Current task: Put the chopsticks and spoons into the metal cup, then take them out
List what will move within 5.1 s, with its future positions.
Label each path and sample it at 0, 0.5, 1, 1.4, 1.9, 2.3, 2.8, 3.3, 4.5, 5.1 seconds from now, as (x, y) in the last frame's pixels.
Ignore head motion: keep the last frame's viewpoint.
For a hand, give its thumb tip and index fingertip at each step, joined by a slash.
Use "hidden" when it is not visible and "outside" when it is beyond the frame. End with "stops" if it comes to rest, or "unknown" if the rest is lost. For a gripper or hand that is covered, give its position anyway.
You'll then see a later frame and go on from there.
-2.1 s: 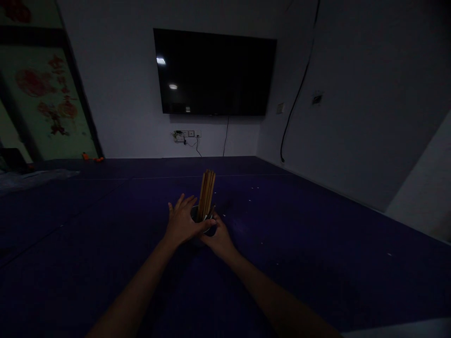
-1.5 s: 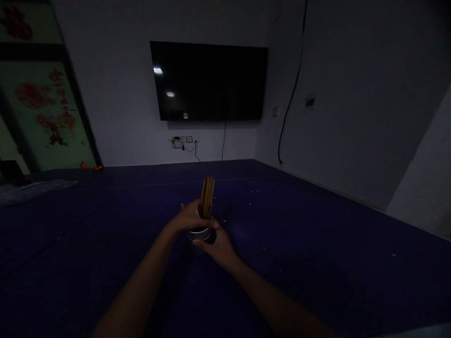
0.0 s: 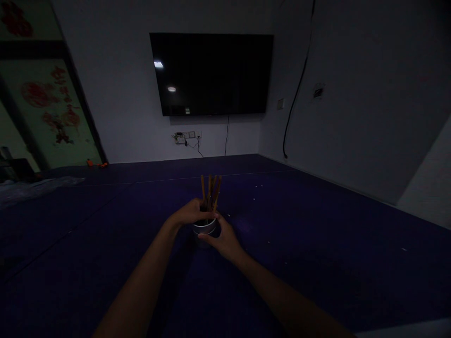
bunch of wooden chopsticks: (210, 198) (209, 198) (208, 198) (207, 199) (207, 198) (207, 196) (207, 194) (205, 187) hidden hidden

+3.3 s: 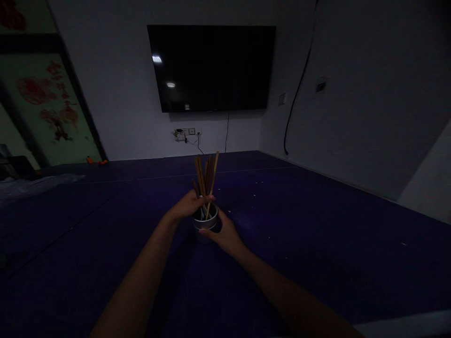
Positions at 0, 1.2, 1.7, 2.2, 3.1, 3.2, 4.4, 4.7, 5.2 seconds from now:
metal cup: (206, 223) (205, 220) (204, 221) (204, 220) (204, 220) (204, 220) (177, 206) stops
bunch of wooden chopsticks: (206, 182) hidden hidden (155, 217) (160, 217) (161, 216) (157, 216) (157, 216) (153, 217)
white ceramic spoon: (202, 210) hidden hidden (149, 250) (150, 254) stops
right hand: (200, 232)/(208, 204) (201, 233)/(210, 203) (201, 233)/(211, 204) (201, 231)/(211, 204) (201, 233)/(211, 203) (201, 233)/(211, 203) (168, 214)/(185, 191) (189, 219)/(201, 193) (222, 220)/(224, 206)

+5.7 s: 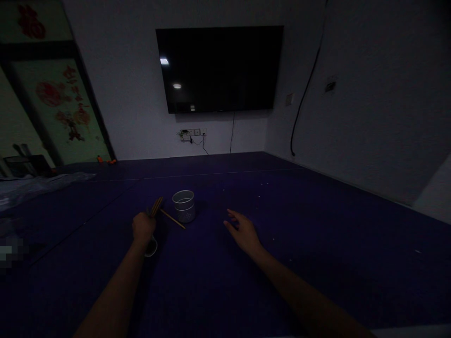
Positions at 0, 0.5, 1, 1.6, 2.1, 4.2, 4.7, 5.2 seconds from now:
bunch of wooden chopsticks: (153, 212) (163, 215) (167, 214) (161, 216) (157, 216) stops
white ceramic spoon: (151, 247) (158, 246) (162, 244) (154, 246) (154, 245) (152, 245) (158, 244) (164, 244)
metal spoon: hidden hidden hidden (151, 240) (151, 240) (142, 254) (151, 249) (159, 244)
left hand: (152, 217)/(150, 220) (166, 215)/(161, 220) (171, 217)/(166, 218) (161, 217)/(160, 223) (154, 217)/(151, 224) (157, 231)/(155, 224) unknown

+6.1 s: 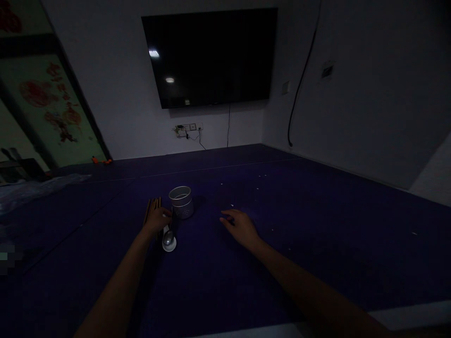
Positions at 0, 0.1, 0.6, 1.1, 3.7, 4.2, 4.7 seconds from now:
left hand: (169, 220)/(171, 217) (170, 219)/(172, 217) (168, 218)/(172, 217) (170, 218)/(171, 217) (151, 214)/(149, 220) (159, 218)/(150, 224) (156, 218)/(146, 227)

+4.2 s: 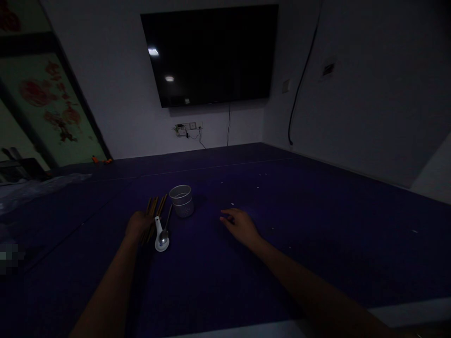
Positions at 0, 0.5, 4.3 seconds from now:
left hand: (159, 217)/(150, 222) (156, 217)/(147, 225) (154, 209)/(153, 209)

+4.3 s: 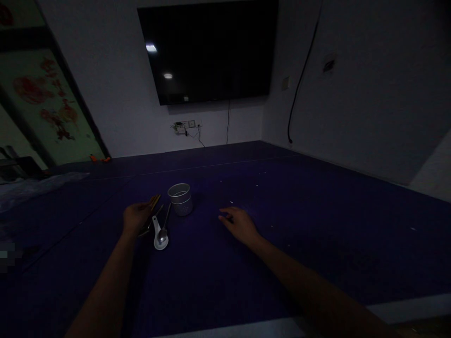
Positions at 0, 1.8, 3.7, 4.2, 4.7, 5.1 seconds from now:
white ceramic spoon: (160, 236) (160, 236) (158, 241) (158, 235) (158, 230) (159, 225)
metal spoon: (164, 228) hidden (171, 216) (171, 223) stops

